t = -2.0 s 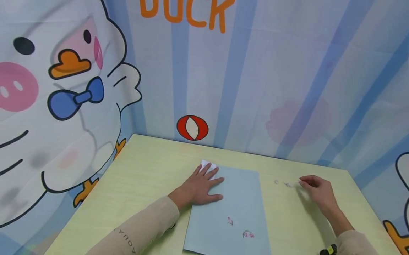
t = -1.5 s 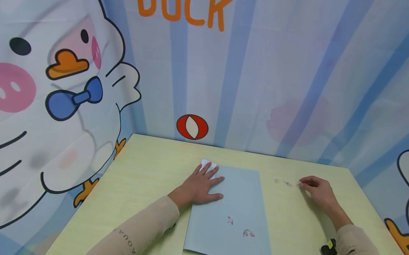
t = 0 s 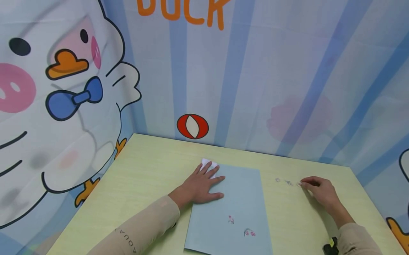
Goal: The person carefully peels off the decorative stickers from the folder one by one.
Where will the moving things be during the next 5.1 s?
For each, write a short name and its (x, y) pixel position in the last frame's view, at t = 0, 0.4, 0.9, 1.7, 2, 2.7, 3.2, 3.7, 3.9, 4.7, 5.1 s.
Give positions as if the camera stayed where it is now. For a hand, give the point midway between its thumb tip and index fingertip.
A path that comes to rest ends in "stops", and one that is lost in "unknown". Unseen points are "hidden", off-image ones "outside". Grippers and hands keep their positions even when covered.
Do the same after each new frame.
right hand: (293, 178) (294, 177) (290, 174) (258, 179) (252, 184) (242, 191) (234, 197) (230, 203) (230, 204) (226, 213) (226, 213)

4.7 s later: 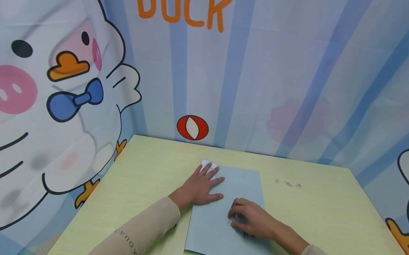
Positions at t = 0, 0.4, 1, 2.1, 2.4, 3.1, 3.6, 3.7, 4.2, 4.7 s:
small pink patterned sticker: (230, 221) (230, 221) (231, 220) (243, 200) (246, 195) (261, 182) (281, 177) (287, 176) (300, 176) (307, 181)
right hand: (226, 214) (226, 214) (227, 212) (239, 194) (244, 190) (258, 178) (277, 172) (282, 172) (294, 172) (301, 176)

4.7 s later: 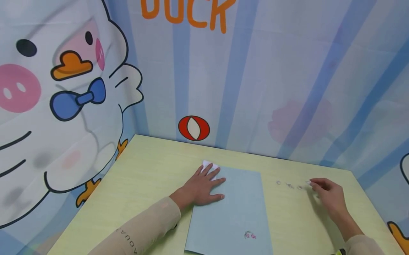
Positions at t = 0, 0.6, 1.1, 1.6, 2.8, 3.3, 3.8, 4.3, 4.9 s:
right hand: (302, 178) (302, 181) (304, 183) (304, 183) (292, 179) (279, 179) (272, 182) (260, 188) (249, 200)

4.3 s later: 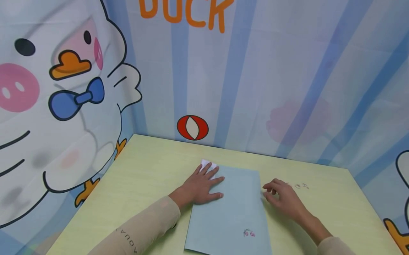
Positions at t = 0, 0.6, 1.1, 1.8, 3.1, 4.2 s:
right hand: (259, 186) (247, 199) (243, 212) (241, 224) stops

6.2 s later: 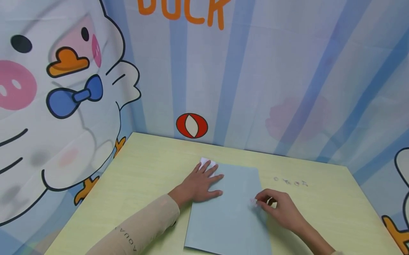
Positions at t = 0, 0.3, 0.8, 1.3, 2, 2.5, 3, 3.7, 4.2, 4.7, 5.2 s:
larger pink and green sticker: (254, 203) (261, 196) (282, 180) (297, 178) (309, 181) (314, 184) stops
right hand: (252, 196) (258, 189) (278, 175) (292, 173) (304, 176) (307, 178) (309, 179) (310, 179) (310, 180) (310, 178) (288, 166)

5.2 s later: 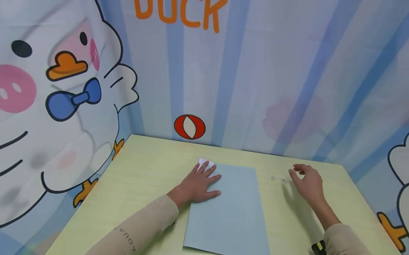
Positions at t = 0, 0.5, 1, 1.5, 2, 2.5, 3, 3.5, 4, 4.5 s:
light blue folder: (226, 208) (226, 208) (226, 208) (226, 208) (226, 208) (225, 200) (230, 185) (251, 165) (240, 171) (233, 183)
left hand: (219, 180) (216, 175) (201, 170) (203, 179) (203, 179) (208, 162) (228, 150) (249, 159) (246, 172) (246, 200)
right hand: (285, 165) (250, 173) (231, 186) (225, 203) (220, 212) (215, 200) (229, 178) (248, 170) (266, 164) (268, 178)

